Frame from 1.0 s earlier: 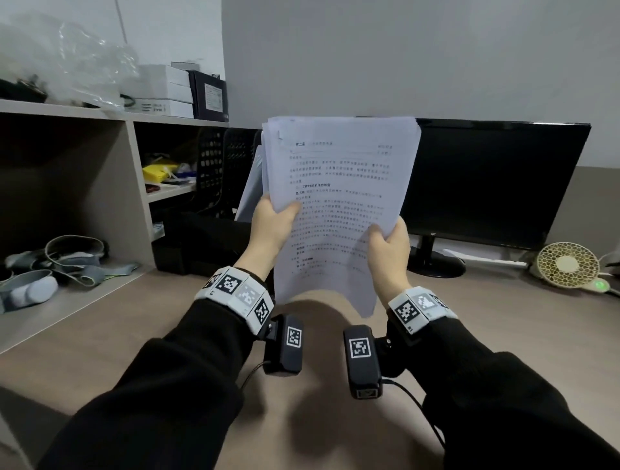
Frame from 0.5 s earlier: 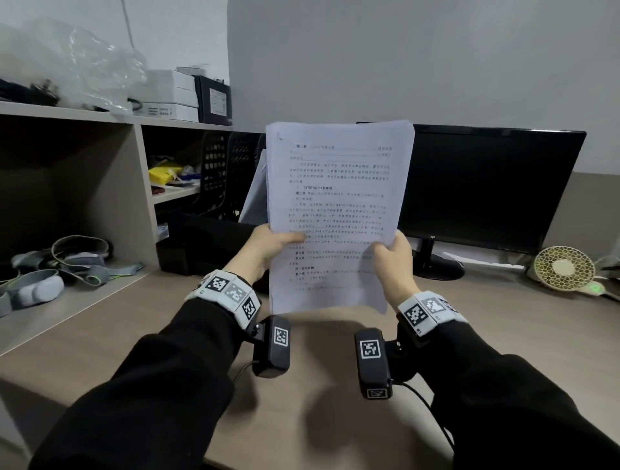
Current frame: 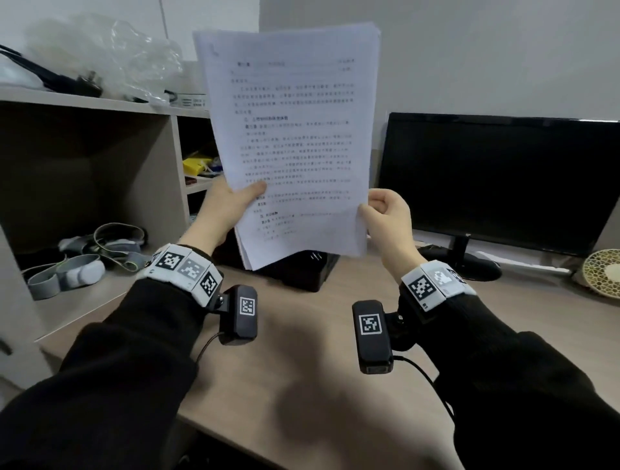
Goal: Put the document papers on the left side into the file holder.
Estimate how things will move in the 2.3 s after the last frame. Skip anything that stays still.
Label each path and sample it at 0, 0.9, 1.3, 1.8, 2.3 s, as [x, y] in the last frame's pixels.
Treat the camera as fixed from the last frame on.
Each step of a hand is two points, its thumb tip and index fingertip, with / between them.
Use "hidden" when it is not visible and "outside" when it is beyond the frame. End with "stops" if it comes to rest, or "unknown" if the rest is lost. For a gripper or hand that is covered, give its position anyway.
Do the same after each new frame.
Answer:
stack of printed document papers: [295, 147] [158, 104] [244, 112] [260, 131] [264, 181]
left hand: [264, 182]/[260, 169] [166, 149]/[160, 144] [218, 144]/[221, 145] [248, 155]/[250, 155] [256, 186]/[248, 176]
right hand: [361, 205]/[360, 195] [343, 215]/[339, 206] [347, 205]/[344, 198] [349, 204]/[347, 197] [347, 211]/[345, 205]

